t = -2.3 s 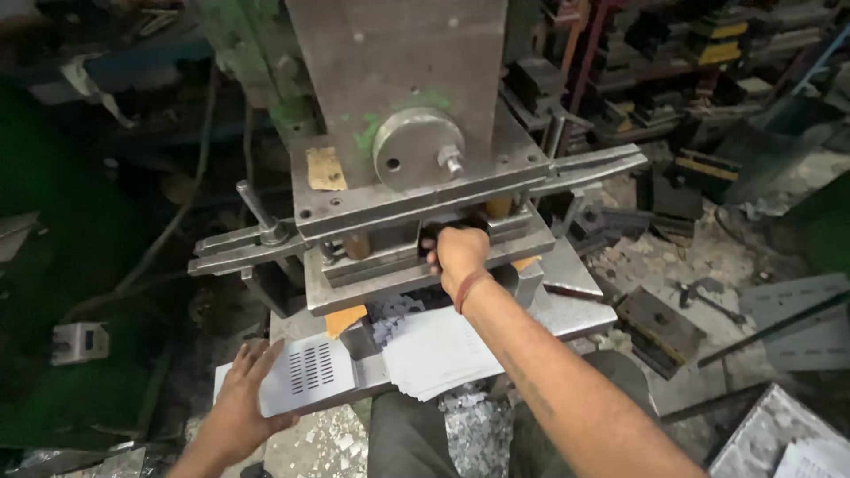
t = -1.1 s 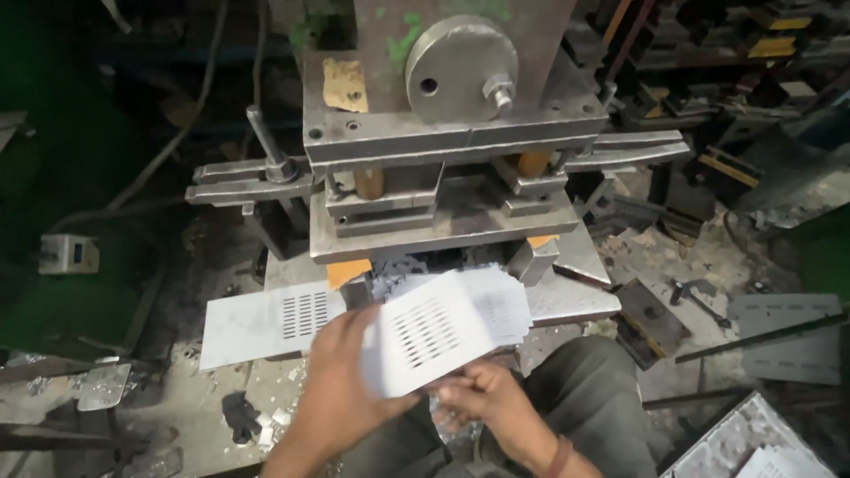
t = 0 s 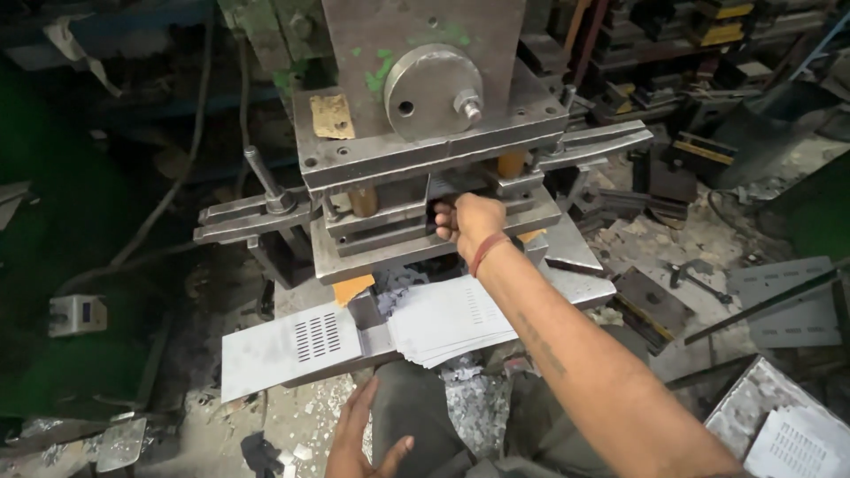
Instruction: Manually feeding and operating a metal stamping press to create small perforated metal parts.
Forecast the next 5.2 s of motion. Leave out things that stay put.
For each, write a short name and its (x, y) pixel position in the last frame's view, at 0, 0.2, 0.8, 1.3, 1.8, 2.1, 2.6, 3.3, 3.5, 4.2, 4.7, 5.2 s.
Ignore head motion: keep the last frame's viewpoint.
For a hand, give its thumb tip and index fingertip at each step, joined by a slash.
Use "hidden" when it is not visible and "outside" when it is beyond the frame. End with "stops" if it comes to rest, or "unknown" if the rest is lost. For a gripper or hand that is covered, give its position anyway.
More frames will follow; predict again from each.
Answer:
slotted metal plate: (458, 186) (462, 183) (463, 184) (458, 192) (462, 309) (452, 321) stops
slotted metal plate: (291, 349) (291, 349) (291, 349) (305, 346) (264, 349) (406, 334) (488, 210) (455, 222) (463, 193) (460, 184) (456, 188) (459, 191)
left hand: (409, 442)/(376, 384) (407, 440)/(376, 386) (365, 401)/(353, 351) (285, 404)/(283, 313) (272, 421)/(231, 347) (408, 401)/(368, 322) (424, 379)/(370, 308) (381, 434)/(344, 369) (382, 435)/(347, 370) (395, 444)/(369, 384) (391, 446)/(371, 390) (310, 397)/(287, 319)
right hand: (462, 210)/(447, 203) (462, 205)/(447, 202) (464, 212)/(450, 206) (472, 208)/(459, 198) (503, 329)/(492, 333) (452, 391)/(442, 369) (481, 242)/(462, 240) (470, 239)/(459, 242) (461, 213)/(451, 211) (451, 206)/(440, 207) (457, 209)/(443, 205) (469, 204)/(452, 207)

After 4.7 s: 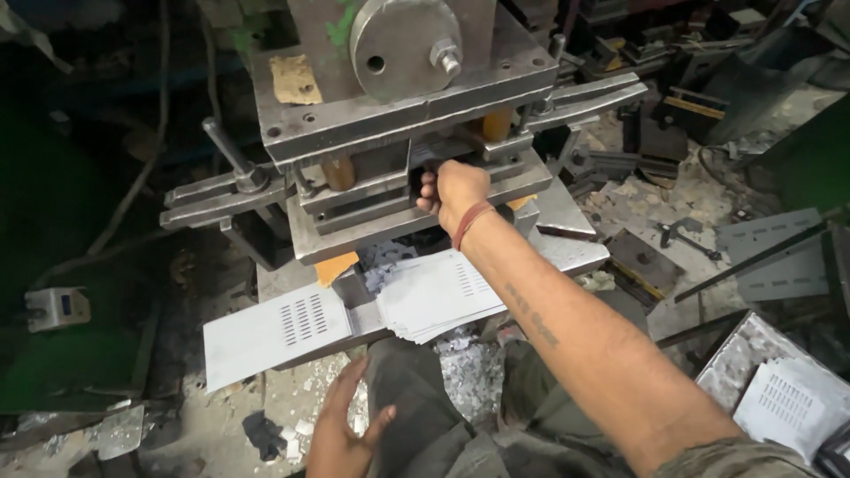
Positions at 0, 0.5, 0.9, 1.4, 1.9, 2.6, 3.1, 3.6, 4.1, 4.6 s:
slotted metal plate: (441, 150) (445, 153) (445, 153) (452, 287) (440, 291) (440, 291) (440, 291) (440, 291) hidden hidden
slotted metal plate: (276, 333) (276, 333) (285, 324) (295, 346) (437, 221) (446, 138) (437, 146) (442, 151) (448, 274) (434, 305)
slotted metal plate: hidden hidden hidden (254, 340) (254, 340) (254, 340) (254, 340) (277, 328) (279, 355) (432, 243)
left hand: (390, 415)/(366, 362) (305, 373)/(275, 297) (270, 384)/(256, 301) (298, 427)/(260, 345) (413, 328)/(350, 256) (385, 394)/(343, 334) (322, 370)/(292, 310) (272, 375)/(258, 301) (297, 431)/(247, 354) (421, 328)/(352, 253)
right hand: (444, 173)/(429, 170) (456, 167)/(438, 171) (458, 167)/(443, 174) (482, 304)/(485, 332) (477, 231)/(464, 229) (450, 162)/(436, 159) (441, 169)/(429, 163) (459, 160)/(437, 167) (486, 303)/(473, 308) (479, 255)/(466, 256)

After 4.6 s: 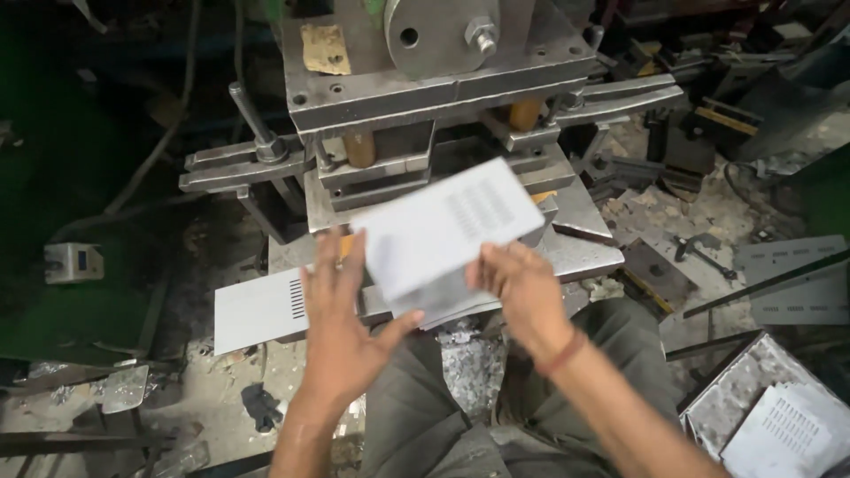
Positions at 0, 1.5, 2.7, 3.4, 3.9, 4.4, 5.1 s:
slotted metal plate: (448, 227) (449, 139) (444, 281) (444, 281) (444, 281) (444, 281) hidden
slotted metal plate: (266, 311) (266, 311) (432, 295) (455, 134) (463, 132) (458, 141) (446, 279)
slotted metal plate: hidden hidden (279, 307) (279, 307) (279, 307) (282, 295) (429, 290)
left hand: (426, 314)/(364, 233) (293, 358)/(272, 274) (433, 362)/(387, 276) (374, 372)/(326, 305) (311, 346)/(285, 280) (257, 352)/(242, 271) (435, 363)/(378, 268)
right hand: (490, 248)/(476, 248) (463, 158)/(447, 154) (455, 335)/(446, 341) (464, 156)/(449, 150) (461, 160)/(445, 154) (463, 151)/(450, 158) (448, 329)/(440, 336)

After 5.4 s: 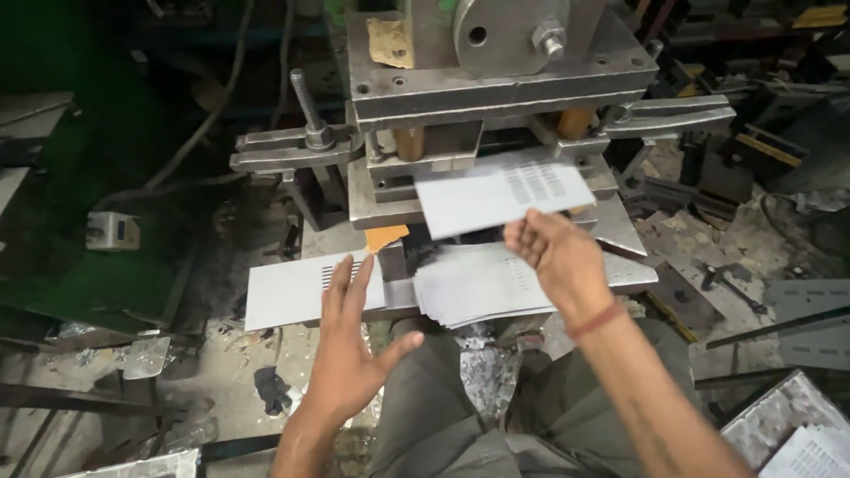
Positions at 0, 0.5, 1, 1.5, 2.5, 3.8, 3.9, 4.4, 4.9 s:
slotted metal plate: (505, 193) (510, 136) (511, 137) (509, 140) (479, 281) (479, 281) (479, 281) (479, 281) hidden
slotted metal plate: (305, 289) (305, 289) (305, 289) (304, 283) (485, 269) (510, 135) (511, 136) (509, 142) (497, 260)
slotted metal plate: hidden hidden hidden hidden (315, 290) (315, 290) (315, 290) (319, 286) (292, 317)
left hand: (426, 336)/(371, 260) (403, 370)/(368, 300) (322, 337)/(306, 254) (292, 334)/(283, 256) (474, 345)/(431, 246) (375, 352)/(356, 292) (349, 329)/(330, 270) (293, 336)/(286, 261) (295, 396)/(246, 307)
right hand: (535, 212)/(521, 219) (525, 161)/(513, 150) (510, 162)/(493, 160) (514, 154)/(492, 159) (499, 309)/(491, 317) (515, 163)/(502, 154) (513, 161)/(500, 153) (521, 155)/(499, 159) (536, 292)/(523, 293)

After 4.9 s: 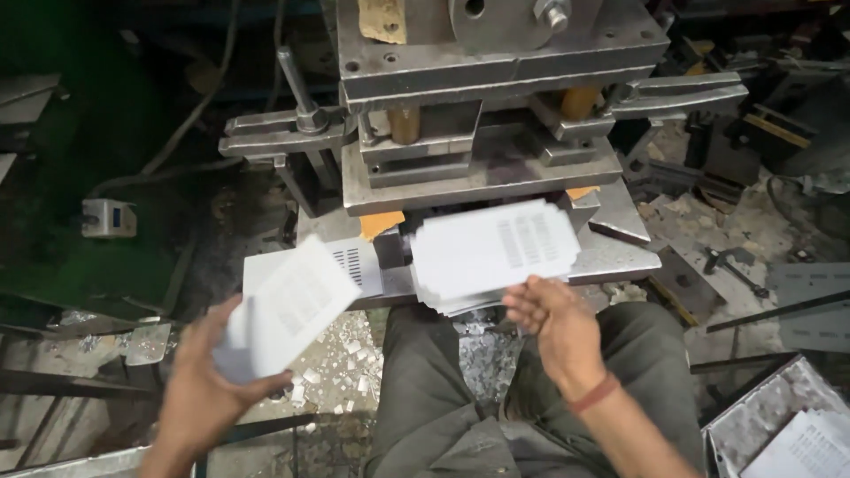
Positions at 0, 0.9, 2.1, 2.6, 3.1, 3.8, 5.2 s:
slotted metal plate: (494, 248) (476, 273) (476, 273) (476, 273) hidden hidden hidden
slotted metal plate: (286, 309) (509, 186) (503, 127) (491, 143) (505, 276) stops
slotted metal plate: (348, 268) (348, 268) (348, 268) (295, 279) (428, 299) (517, 121) (500, 212)
left hand: (291, 387)/(239, 299) (415, 354)/(373, 281) (325, 327)/(307, 244) (280, 335)/(260, 255) (421, 369)/(385, 275) (410, 357)/(376, 286) (291, 327)/(287, 255)
right hand: (535, 281)/(522, 281) (547, 204)/(535, 201) (509, 148)/(491, 147) (511, 150)/(495, 158) (483, 339)/(480, 336) (517, 149)/(510, 138) (534, 233)/(530, 243)

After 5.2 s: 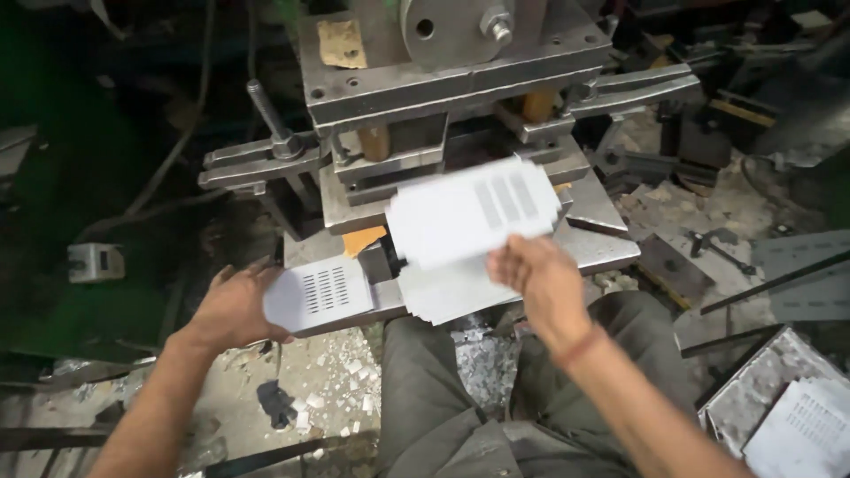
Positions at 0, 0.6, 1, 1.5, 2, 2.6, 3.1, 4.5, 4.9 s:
slotted metal plate: (471, 212) (473, 274) (473, 274) (473, 274) (473, 274) (473, 274) (473, 274) hidden hidden
slotted metal plate: (312, 293) (367, 307) (485, 204) (477, 126) (482, 128) (483, 129) (480, 132) (471, 273) (471, 273)
slotted metal plate: hidden (290, 297) (290, 297) (290, 297) (290, 297) (313, 291) (306, 289) (474, 161) (497, 116)
left hand: (288, 345)/(279, 274) (352, 386)/(309, 299) (393, 331)/(341, 268) (387, 375)/(351, 316) (362, 360)/(347, 308) (287, 346)/(277, 271) (298, 363)/(242, 300) (422, 391)/(374, 326) (417, 401)/(383, 338)
right hand: (513, 231)/(510, 241) (414, 376)/(399, 344) (508, 220)/(497, 214) (490, 146)/(477, 141) (482, 150)/(467, 144) (489, 139)/(470, 149) (480, 148)/(466, 146) (505, 179)/(495, 184) (490, 149)/(475, 143)

